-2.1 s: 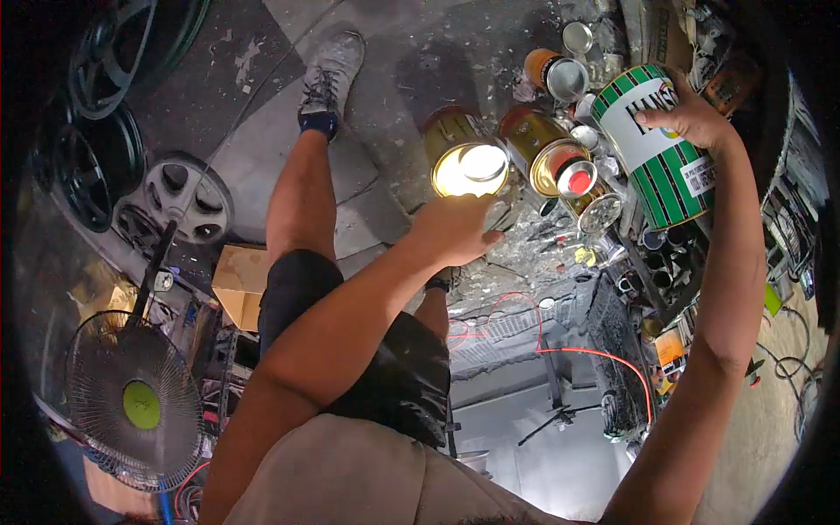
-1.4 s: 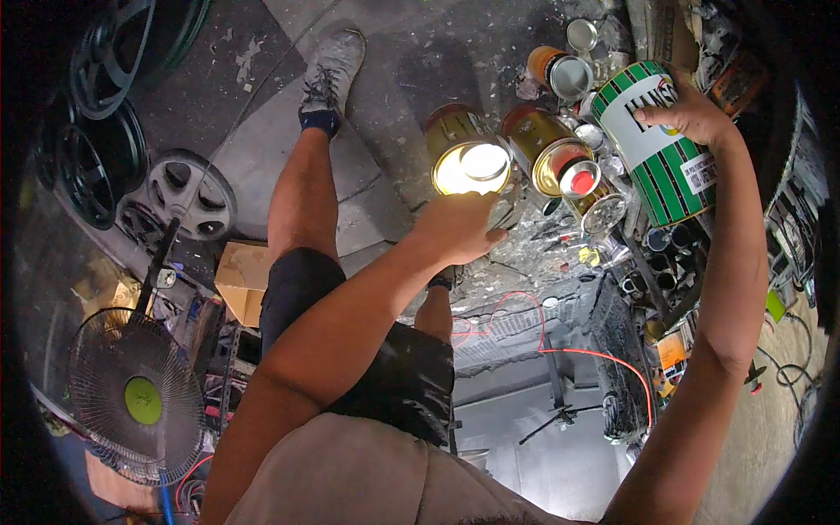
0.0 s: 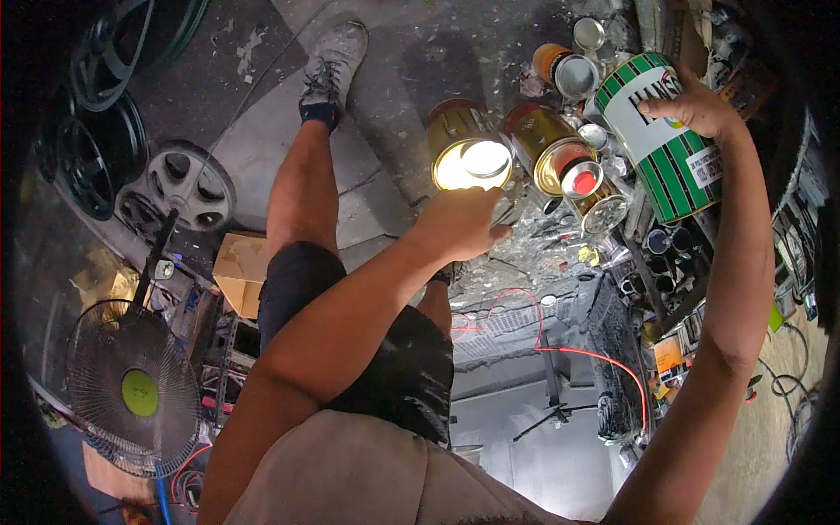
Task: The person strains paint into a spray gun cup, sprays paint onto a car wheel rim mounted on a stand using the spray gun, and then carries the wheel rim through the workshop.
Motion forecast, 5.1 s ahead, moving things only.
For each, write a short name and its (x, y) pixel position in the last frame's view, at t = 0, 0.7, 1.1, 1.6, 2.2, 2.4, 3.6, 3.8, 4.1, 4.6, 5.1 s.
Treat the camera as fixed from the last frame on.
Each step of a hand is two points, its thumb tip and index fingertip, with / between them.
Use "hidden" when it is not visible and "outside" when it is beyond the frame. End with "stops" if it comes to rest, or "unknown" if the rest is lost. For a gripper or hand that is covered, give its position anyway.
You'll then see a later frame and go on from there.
green and white paint can: (659, 138) (659, 138) (654, 136) (530, 195) (706, 382) (711, 419) (682, 362) stops
left hand: (505, 232)/(495, 198) (506, 237)/(496, 201) (508, 234)/(497, 196) (497, 209)/(488, 178) (445, 277)/(439, 258) (289, 307)/(280, 303) unknown
right hand: (644, 113)/(673, 61) (644, 114)/(673, 63) (648, 111)/(661, 72) (662, 294)/(680, 259) (672, 511)/(695, 488) (671, 502)/(675, 483) (454, 499)/(488, 443) (434, 448)/(458, 409) (414, 516)/(426, 475) (355, 456)/(356, 436) (427, 440)/(421, 423)

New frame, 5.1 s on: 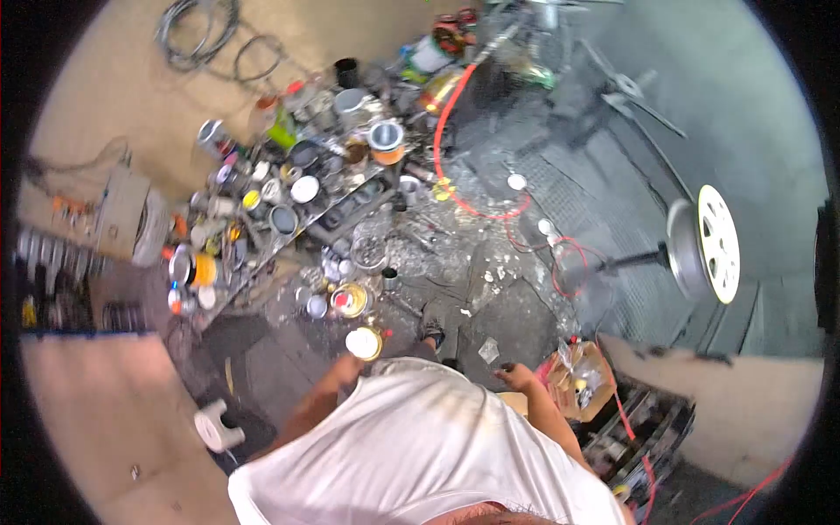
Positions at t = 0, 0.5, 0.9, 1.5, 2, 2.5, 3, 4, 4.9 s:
orange paint mixing cup: (386, 142) (386, 142) (386, 142) (386, 142) (386, 142) (387, 142) (422, 11) hidden hidden
wooden-handled metal spatula: (383, 129) (383, 129) (383, 129) (385, 125) (386, 121) (426, 101) (622, 80) outside outside
left hand: (362, 368)/(357, 366) (412, 238)/(409, 238) (420, 347)/(411, 350) (412, 352)/(406, 351) (391, 243)/(386, 248) (386, 140)/(384, 151) (420, 26)/(412, 30) outside outside
right hand: (495, 368)/(504, 364) (583, 326)/(582, 327) (538, 187)/(536, 188) (386, 116)/(398, 115) (378, 113)/(387, 115) (429, 91)/(434, 94) (644, 84)/(639, 85) outside outside

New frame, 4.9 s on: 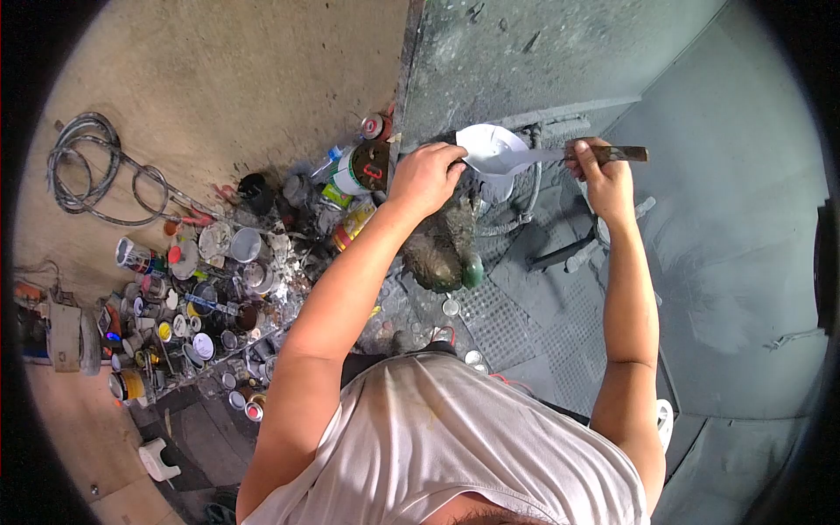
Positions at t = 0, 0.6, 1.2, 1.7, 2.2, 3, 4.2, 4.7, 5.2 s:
left hand: (462, 166)/(462, 154) (458, 171)/(463, 150) (459, 176)/(465, 153) (461, 179)/(465, 156) (460, 182)/(464, 160) (460, 184)/(461, 160) (445, 336)/(454, 332) (392, 363)/(409, 358) (389, 362)/(406, 359)

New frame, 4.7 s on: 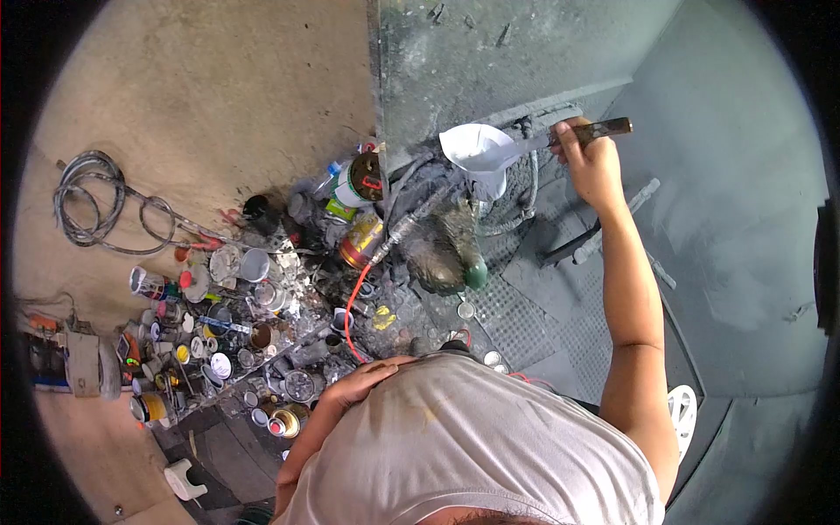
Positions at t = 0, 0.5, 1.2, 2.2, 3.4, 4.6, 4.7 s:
wooden-handled metal spatula: (551, 139) (547, 142) (561, 134) (298, 298) hidden hidden hidden
spray gun with paint cup: (472, 186) (472, 186) (472, 186) (472, 186) (472, 186) (467, 426) (444, 450)
white paper paint strainer: (478, 147) (478, 147) (478, 147) (478, 147) (478, 147) (515, 440) (490, 474)
red air hose: (348, 319) (348, 319) (348, 319) (348, 319) (348, 319) (408, 504) (412, 515)
left hand: (398, 368)/(416, 363) (395, 368)/(413, 363) (389, 372)/(406, 367) (309, 474)/(312, 472) (277, 457)/(287, 462) (412, 425)/(419, 410) (418, 431)/(424, 421)
right hand: (560, 125)/(556, 133) (557, 127)/(556, 138) (569, 121)/(561, 128) (330, 292)/(319, 298) (421, 184)/(466, 196) (444, 446)/(471, 418) (426, 476)/(449, 449)

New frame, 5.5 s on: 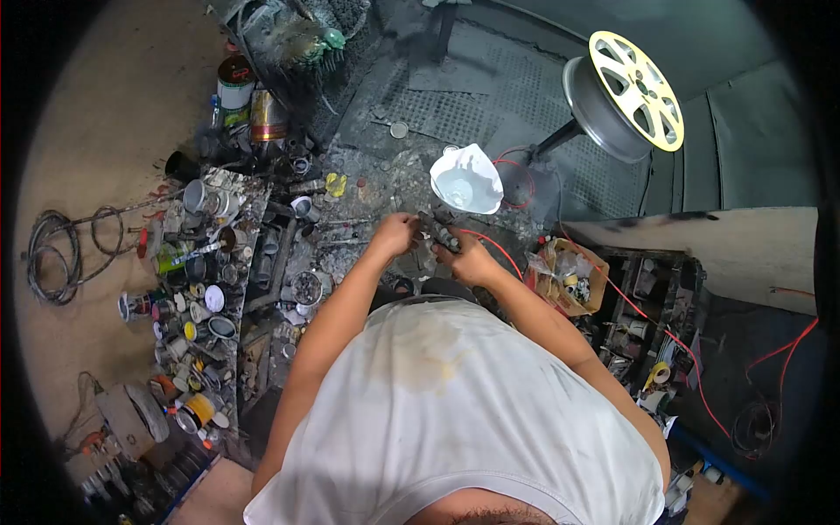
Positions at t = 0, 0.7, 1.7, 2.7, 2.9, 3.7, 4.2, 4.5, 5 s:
spray gun with paint cup: (444, 228) (484, 232) (455, 35) (709, 105) (693, 107) (714, 110) (688, 82) (721, 109) (743, 163)
white paper paint strainer: (466, 180) (513, 188) outside (744, 104) (731, 99) (744, 97) (728, 75) (758, 95) (782, 151)
red air hose: (500, 251) (524, 247) (497, 224) (639, 205) (634, 211) (638, 154) (618, 201) (641, 185) (640, 231)
left hand: (418, 219)/(422, 229) (445, 221)/(447, 221) (479, 143)/(480, 145) (596, 114)/(592, 115) (612, 95)/(609, 94) (635, 57)/(635, 59) (643, 86)/(642, 88) (634, 113)/(636, 122) (582, 135)/(579, 140)
right hand: (433, 252)/(441, 239) (472, 252)/(475, 231) (436, 65)/(440, 64) (693, 110)/(690, 106) (675, 125)/(668, 116) (701, 114)/(702, 117) (676, 90)/(668, 95) (706, 115)/(701, 118) (727, 167)/(720, 171)

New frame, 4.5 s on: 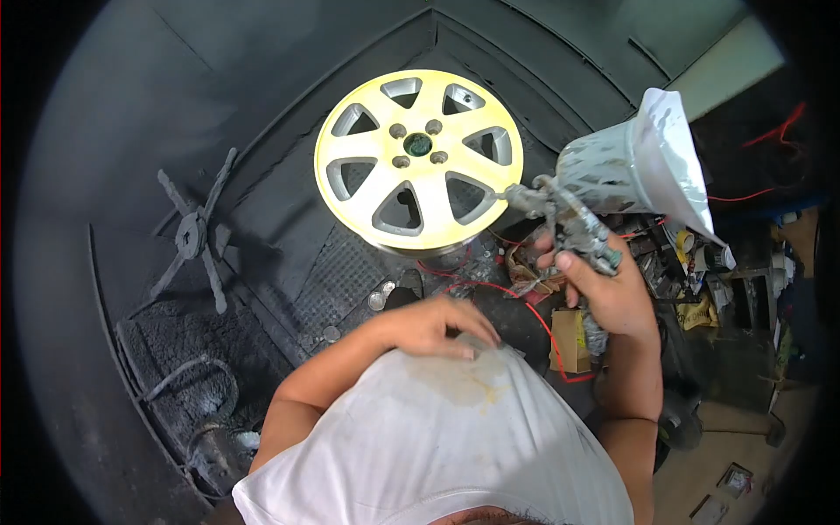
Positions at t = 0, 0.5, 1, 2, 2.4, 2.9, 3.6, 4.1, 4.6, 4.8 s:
spray gun with paint cup: (577, 213) (658, 270) (651, 266) (647, 266) (635, 276) (636, 292) (626, 319) (628, 308) (635, 309) (635, 304)
white paper paint strainer: (675, 163) (739, 234) (741, 242) (740, 255) (737, 260) (739, 280) (734, 315) (730, 299) (735, 304) (734, 311)
red air hose: (545, 327) (605, 383) (578, 381) (571, 348) (571, 352) (576, 355) (565, 371) (575, 357) stops
left hand: (475, 341)/(485, 334) (445, 296)/(448, 295) (420, 256)/(424, 253) (366, 239)/(370, 239) (346, 219)/(355, 218) (372, 239)/(384, 246) (386, 253)/(400, 254) (345, 219)/(355, 220) (383, 245)/(398, 250) (367, 235)/(377, 241)
right hand: (559, 254)/(549, 233) (640, 304)/(630, 292) (632, 299)/(620, 289) (623, 294)/(618, 282) (621, 309)/(615, 291) (615, 328)/(617, 296) (605, 354)/(603, 330) (611, 344)/(606, 322) stops

